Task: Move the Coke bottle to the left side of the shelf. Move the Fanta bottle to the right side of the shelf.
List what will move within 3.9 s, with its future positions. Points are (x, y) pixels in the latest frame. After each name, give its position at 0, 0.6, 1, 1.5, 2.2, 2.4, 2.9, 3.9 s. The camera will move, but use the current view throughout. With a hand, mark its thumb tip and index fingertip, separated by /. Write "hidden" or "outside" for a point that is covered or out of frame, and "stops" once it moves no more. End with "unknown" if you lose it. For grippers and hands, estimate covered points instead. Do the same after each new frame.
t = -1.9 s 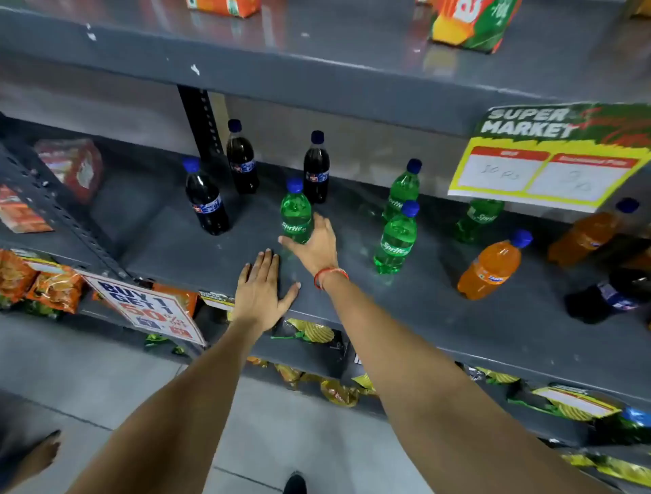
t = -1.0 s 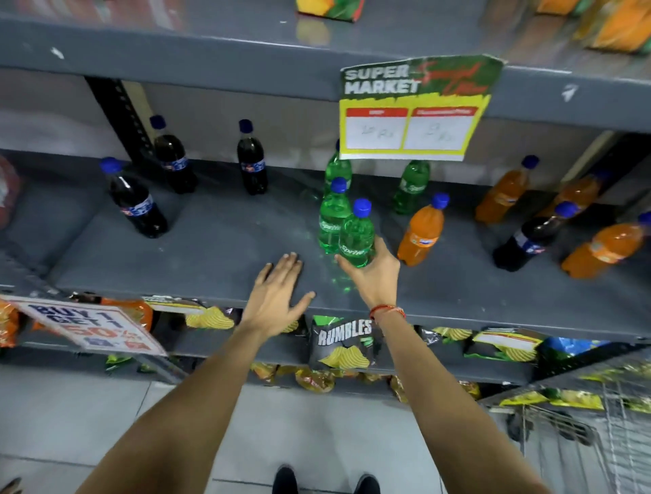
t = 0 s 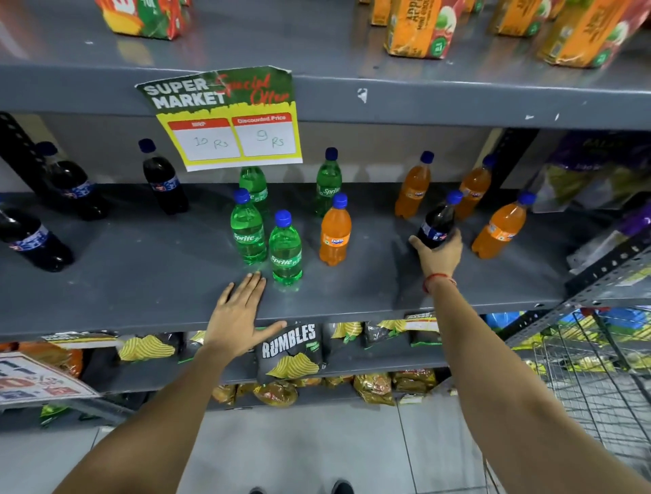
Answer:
dark cola bottle with blue cap: (438, 223) (361, 271) (206, 264) (137, 228) (140, 228) (139, 229) (132, 228) (132, 228)
left hand: (283, 321)/(257, 286) (284, 319)/(258, 287) (190, 321)/(170, 298) (160, 323)/(140, 282) (162, 322)/(141, 288) (163, 323)/(140, 289) (164, 303)/(147, 279) (286, 296)/(260, 271)
right hand: (410, 239)/(444, 230) (336, 288)/(361, 276) (193, 290)/(222, 269) (127, 253)/(159, 238) (135, 262)/(162, 243) (139, 263)/(164, 248) (194, 284)/(211, 272) (309, 246)/(334, 240)

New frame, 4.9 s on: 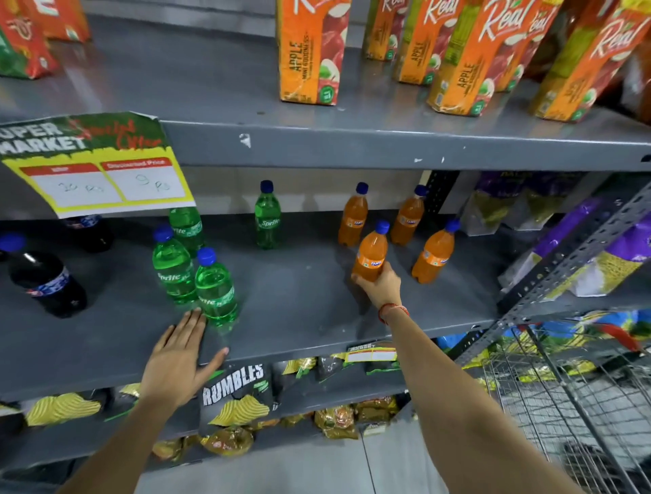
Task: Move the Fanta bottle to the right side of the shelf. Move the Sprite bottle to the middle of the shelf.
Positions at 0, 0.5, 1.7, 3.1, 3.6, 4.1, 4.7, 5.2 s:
green Sprite bottle: (216, 290) (216, 290) (240, 276) (268, 263) stops
left hand: (225, 345)/(196, 327) (225, 344)/(194, 328) (224, 342)/(199, 323) (262, 351)/(234, 316) stops
right hand: (351, 275)/(370, 267) (354, 278)/(373, 274) (226, 303)/(247, 288) (253, 291)/(276, 281) (257, 290)/(280, 280) (258, 291)/(290, 274) (350, 277)/(378, 269) (352, 280)/(373, 273)

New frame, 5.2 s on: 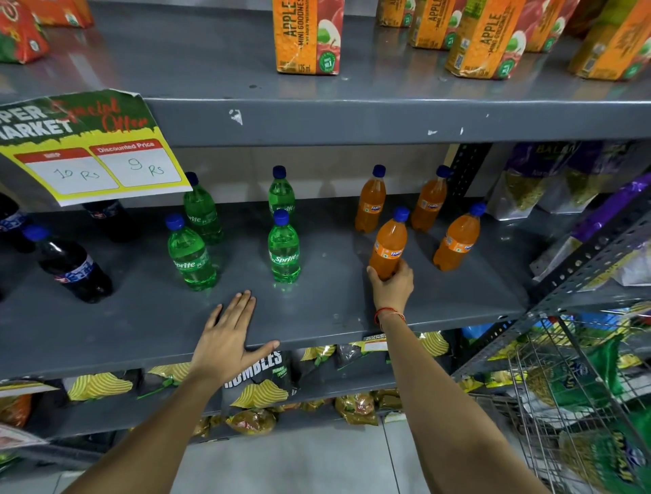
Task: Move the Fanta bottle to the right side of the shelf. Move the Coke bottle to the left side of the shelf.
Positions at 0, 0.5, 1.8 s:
left hand: (276, 340)/(249, 302) (253, 337)/(231, 302) (96, 351)/(75, 330)
right hand: (368, 268)/(391, 261) (298, 283)/(313, 277) (77, 297)/(103, 275)

